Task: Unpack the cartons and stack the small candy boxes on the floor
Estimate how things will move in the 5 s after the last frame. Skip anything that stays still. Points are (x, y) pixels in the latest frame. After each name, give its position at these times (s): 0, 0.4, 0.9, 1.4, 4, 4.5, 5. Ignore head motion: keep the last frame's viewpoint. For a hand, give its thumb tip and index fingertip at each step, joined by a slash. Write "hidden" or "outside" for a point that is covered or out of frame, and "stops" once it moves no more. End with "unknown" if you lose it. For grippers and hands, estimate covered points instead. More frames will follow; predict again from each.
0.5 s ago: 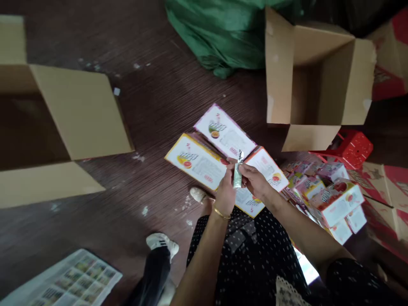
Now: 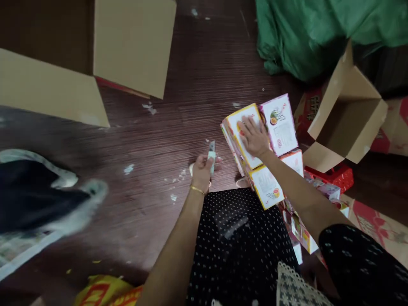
small pale green utility knife: (212, 158) (231, 137) (247, 149) (235, 129) (217, 159) (212, 176) (247, 175)
left hand: (214, 155)/(211, 157) (231, 136)/(234, 139) (248, 152)/(248, 154) (235, 132)/(235, 136) (216, 161)/(219, 166) (213, 175)/(215, 180) (245, 177)/(245, 183)
right hand: (240, 136)/(237, 123) (249, 133)/(248, 118) (251, 128)/(249, 113) (250, 129)/(248, 113) (247, 131)/(245, 114) (265, 173)/(268, 162) (267, 165)/(269, 154)

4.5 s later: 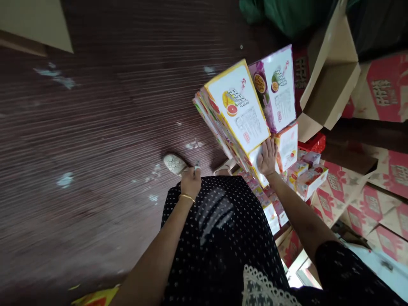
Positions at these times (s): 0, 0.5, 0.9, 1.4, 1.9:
small pale green utility knife: (196, 168) (239, 161) (238, 155) (238, 149) (232, 148)
left hand: (197, 168)/(201, 172) (237, 164)/(238, 170) (249, 162)/(248, 165) (238, 156)/(239, 159) (233, 154)/(233, 156)
right hand: (259, 156)/(261, 143) (261, 147)/(261, 133) (258, 145)/(260, 130) (258, 147)/(261, 131) (257, 148)/(262, 131)

